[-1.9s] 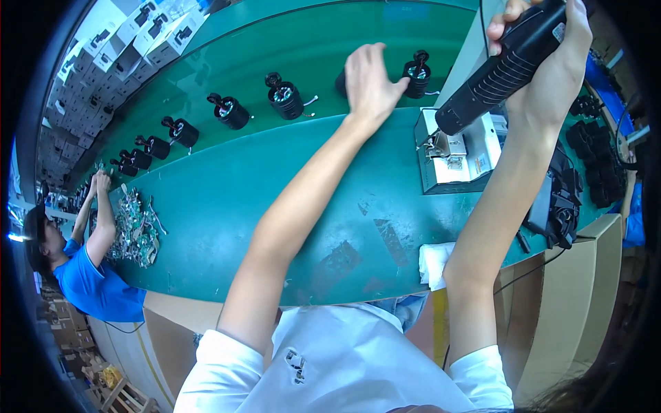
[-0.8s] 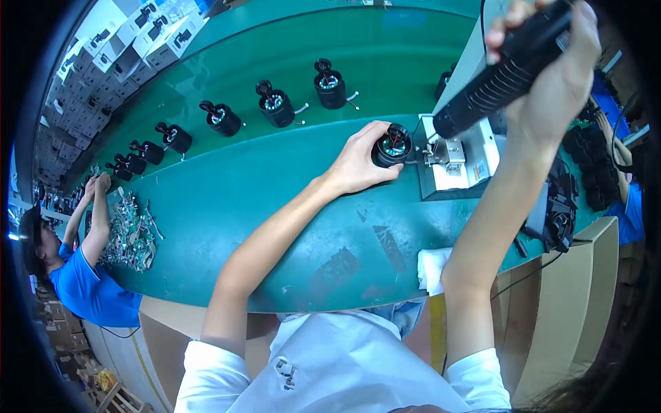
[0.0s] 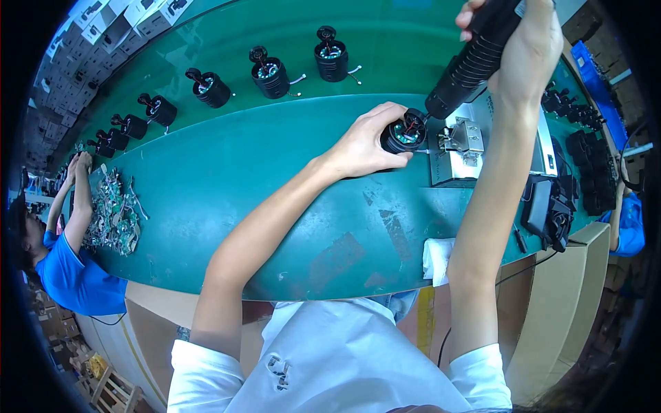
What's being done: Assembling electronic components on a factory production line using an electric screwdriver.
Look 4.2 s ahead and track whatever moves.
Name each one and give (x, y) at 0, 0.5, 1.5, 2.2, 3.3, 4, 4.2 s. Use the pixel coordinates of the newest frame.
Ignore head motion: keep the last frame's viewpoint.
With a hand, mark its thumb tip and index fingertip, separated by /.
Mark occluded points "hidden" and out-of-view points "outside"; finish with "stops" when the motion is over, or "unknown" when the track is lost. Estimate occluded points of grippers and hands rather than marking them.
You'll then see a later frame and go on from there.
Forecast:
black electric screwdriver: (475, 54) (605, 125) (523, 65) (482, 67) (455, 62) (497, 78) (497, 76)
black cylindrical housing with circuit board: (404, 134) (402, 133) (404, 129) (394, 121) (391, 135) (399, 129) (407, 133)
left hand: (404, 156)/(408, 124) (402, 154)/(407, 123) (404, 152)/(404, 118) (392, 139)/(387, 107) (392, 156)/(392, 129) (399, 149)/(394, 119) (407, 150)/(402, 117)

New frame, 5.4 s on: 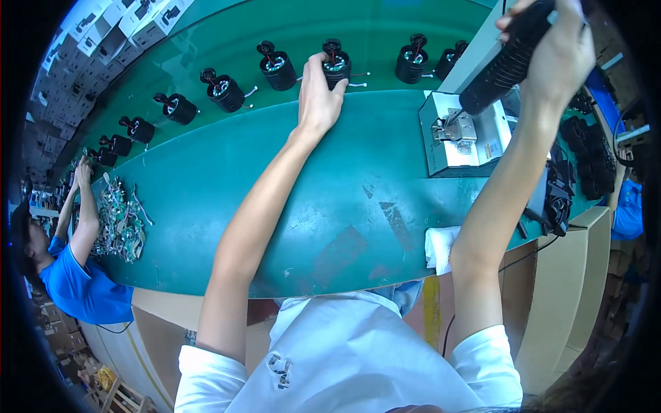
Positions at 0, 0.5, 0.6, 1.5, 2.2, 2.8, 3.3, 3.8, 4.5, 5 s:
black electric screwdriver: (508, 62) (533, 68) (541, 67) (463, 64) (459, 63) (483, 66) (488, 63) (454, 64) (418, 69) (530, 70)
black cylindrical housing with circuit board: (335, 68) (300, 74) stops
black cylindrical housing with circuit board: (411, 64) (416, 62) (416, 61) (400, 131) (395, 130) (390, 126) (390, 128) (391, 128) (388, 127) (393, 121)
left hand: (349, 84)/(330, 57) (424, 78)/(404, 44) (424, 79)/(405, 50) (401, 150)/(401, 119) (398, 150)/(399, 118) (389, 145)/(386, 114) (389, 149)/(383, 119) (390, 148)/(383, 119) (386, 147)/(379, 119) (396, 139)/(390, 109)

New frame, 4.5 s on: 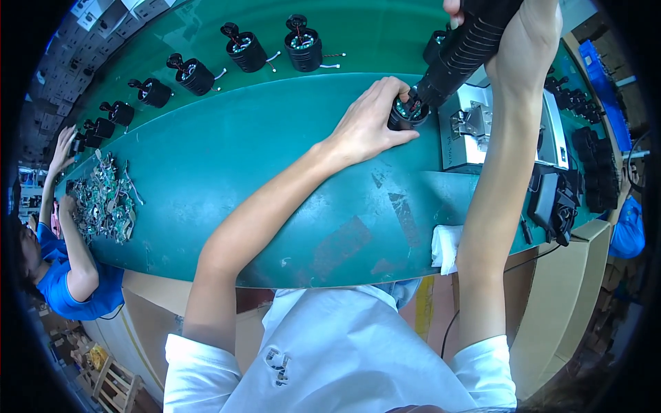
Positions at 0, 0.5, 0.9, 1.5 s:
black electric screwdriver: (469, 46) (594, 78) (630, 111) (557, 48)
black cylindrical housing with circuit board: (409, 113) (418, 104) (440, 100) (428, 93)
left hand: (407, 136)/(402, 103) (419, 127)/(417, 92) (437, 118)/(437, 80) (425, 112)/(422, 81)

